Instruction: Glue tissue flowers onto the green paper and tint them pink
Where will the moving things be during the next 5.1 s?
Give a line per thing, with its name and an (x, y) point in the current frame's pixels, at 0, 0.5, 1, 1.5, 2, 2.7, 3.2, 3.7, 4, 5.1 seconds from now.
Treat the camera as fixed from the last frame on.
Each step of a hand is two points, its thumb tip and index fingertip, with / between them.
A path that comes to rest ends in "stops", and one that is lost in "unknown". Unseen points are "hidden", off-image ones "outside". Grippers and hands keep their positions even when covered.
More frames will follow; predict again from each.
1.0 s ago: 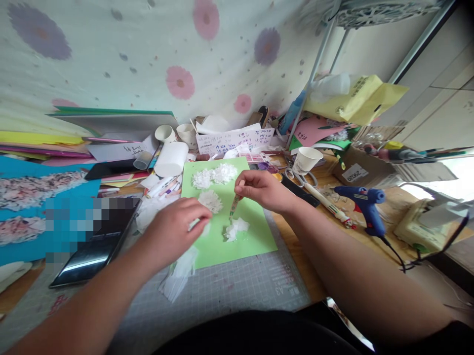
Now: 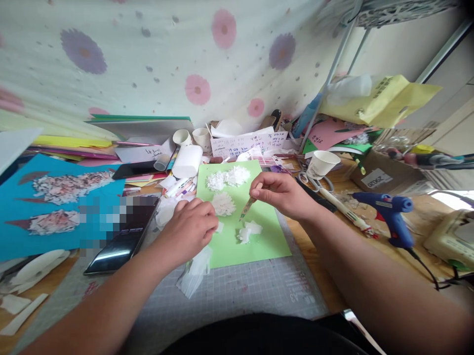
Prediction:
wooden craft stick: (249, 205) (287, 254) (260, 259) (256, 258) (269, 257) (252, 262) (252, 263) (269, 276) (269, 267) (271, 263)
small white tissue piece: (218, 227) (250, 263) (248, 247) (247, 245) (241, 246) (241, 246) (241, 246) hidden hidden hidden
small white tissue piece: hidden hidden hidden hidden hidden hidden (203, 250) (248, 257) (250, 254) (254, 256)
left hand: (211, 230)/(214, 236) (245, 254)/(248, 258) (245, 244)/(250, 252) (238, 245)/(244, 252) (227, 236)/(230, 243) (195, 269)/(201, 258) (197, 255)/(196, 264) (240, 247)/(243, 255) (238, 246)/(241, 254) (243, 262)/(239, 276)
right hand: (251, 191)/(256, 196) (310, 252)/(304, 250) (271, 276)/(263, 274) (264, 276)/(261, 282) (276, 273)/(273, 270) (265, 280)/(256, 278) (264, 282)/(255, 279) (284, 296)/(277, 293) (287, 283)/(279, 281) (290, 284)/(282, 279)

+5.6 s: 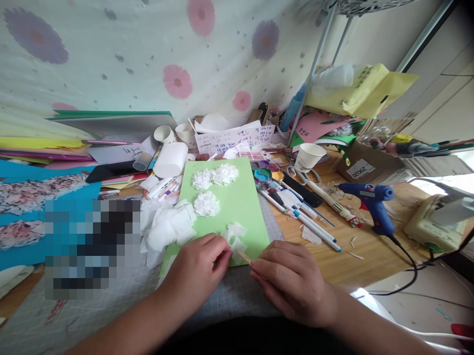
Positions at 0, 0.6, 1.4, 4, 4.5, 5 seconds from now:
wooden craft stick: (247, 260) (241, 261) (255, 260) (239, 270) (240, 268) (243, 271)
small white tissue piece: (237, 250) (233, 246) (231, 255) (215, 259) stops
left hand: (225, 251)/(225, 262) (227, 246)/(236, 241) (220, 251)/(226, 262) unknown
right hand: (258, 275)/(251, 271) (252, 279)/(245, 280) (269, 275)/(261, 273) (260, 292)/(248, 286) (261, 290)/(249, 286) (265, 286)/(253, 284)

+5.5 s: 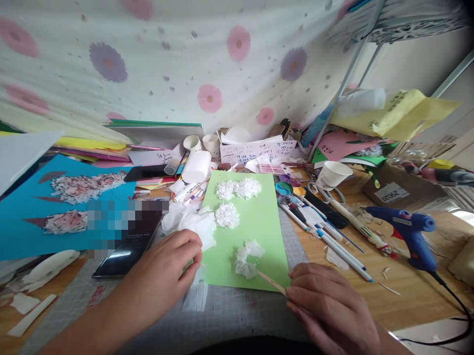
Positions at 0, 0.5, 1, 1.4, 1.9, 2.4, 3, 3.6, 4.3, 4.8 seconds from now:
wooden craft stick: (273, 283) (273, 284) (267, 281) (269, 286) (281, 287) (271, 279) (265, 279) (272, 281) (272, 286) (290, 285)
small white tissue piece: (199, 272) (231, 267) (251, 266) (257, 268) (261, 272) (259, 266) (254, 263) (251, 267) (251, 267) hidden
small white tissue piece: hidden hidden hidden hidden hidden hidden hidden hidden (213, 271) (245, 276)
left hand: (194, 259)/(193, 269) (228, 265)/(229, 266) (243, 259)/(244, 270) (250, 265)/(245, 275) (250, 270)/(243, 281) (243, 269)/(240, 277) (240, 270)/(246, 281) (216, 262)/(218, 267) (208, 268)/(203, 280) (240, 280)/(231, 288)
right hand: (298, 303)/(288, 300) (295, 301)/(285, 295) (284, 305)/(273, 298) (286, 309)/(276, 303) (305, 308)/(293, 303) (287, 301)/(277, 297) (277, 305)/(269, 302) (289, 304)/(280, 299) (294, 307)/(284, 302) (321, 303)/(310, 296)

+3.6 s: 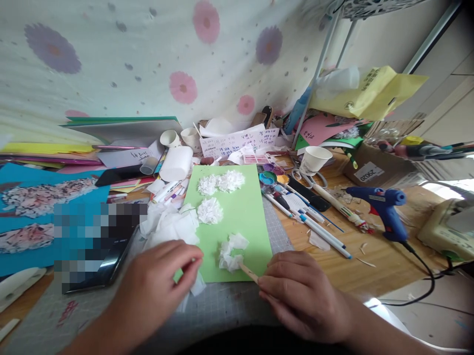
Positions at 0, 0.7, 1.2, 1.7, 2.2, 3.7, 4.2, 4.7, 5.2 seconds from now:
wooden craft stick: (251, 274) (251, 279) (263, 277) (260, 259) (254, 268) (283, 250) (277, 245) (265, 249) (261, 253)
small white tissue piece: hidden (193, 271) (224, 273) (223, 262) (226, 263) (252, 245) (253, 240) (247, 246) (237, 246)
left hand: (195, 262)/(198, 267) (187, 269)/(181, 283) (220, 276)/(209, 286) (219, 270)/(220, 259) (224, 264)/(212, 271) (238, 244)/(242, 257) (244, 240)/(250, 246) (240, 244)/(243, 255) (223, 262)/(225, 248)
right hand: (268, 294)/(257, 291) (272, 296)/(261, 294) (294, 290)/(281, 287) (274, 269)/(266, 270) (271, 278)/(264, 281) (299, 256)/(294, 255) (289, 249)/(286, 252) (272, 248)/(270, 255) (269, 255)/(268, 263)

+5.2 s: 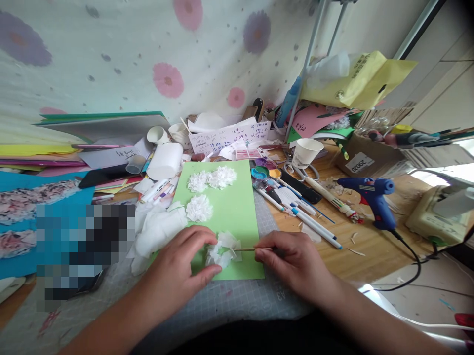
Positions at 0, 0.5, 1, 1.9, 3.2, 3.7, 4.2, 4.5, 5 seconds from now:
wooden craft stick: (250, 249) (247, 255) (246, 251) (239, 242) (251, 243) (252, 247) (250, 245) (245, 248) (239, 241)
small white tissue piece: (226, 244) (218, 245) (216, 245) (205, 247) stops
left hand: (213, 260)/(215, 247) (216, 275)/(223, 257) (220, 295)/(234, 275) (217, 273)/(222, 251) (216, 278)/(220, 242) (220, 283)/(230, 252) (224, 274)/(227, 247) (223, 274)/(225, 245) (222, 278)/(227, 239)
right hand: (258, 251)/(257, 260) (258, 256)/(258, 267) (258, 252)/(258, 260) (252, 241)/(249, 248) (266, 242)/(268, 250) (267, 245)/(270, 255) (266, 244)/(267, 253) (260, 244)/(260, 253) (252, 239)/(251, 247)

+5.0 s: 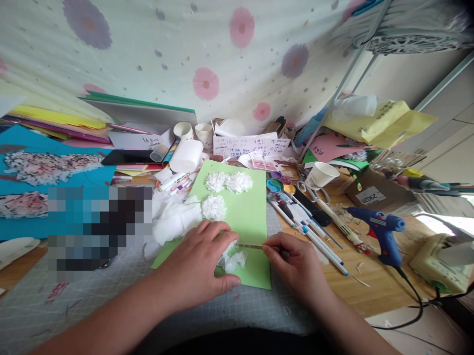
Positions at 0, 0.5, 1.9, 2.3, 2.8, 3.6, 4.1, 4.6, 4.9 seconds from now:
wooden craft stick: (253, 246) (262, 242) (262, 250) (273, 235) (277, 234) (260, 242) (254, 241) stops
small white tissue piece: hidden hidden (186, 219) (231, 226) (254, 239) (238, 241) (236, 243) (239, 245) (239, 246)
left hand: (234, 278)/(240, 242) (226, 266)/(233, 239) (173, 223)/(180, 228) (225, 219)/(224, 224) (250, 235)/(249, 240) (233, 232)/(242, 237) (227, 232)/(238, 235) (224, 243)/(236, 254) (225, 242)/(241, 248)
right hand: (267, 247)/(264, 254) (280, 242)/(279, 250) (280, 250)/(277, 259) (288, 238)/(284, 236) (292, 234)/(289, 238) (269, 235)/(268, 242) (262, 233)/(264, 239) (267, 229)/(271, 237) (266, 228)/(270, 236)

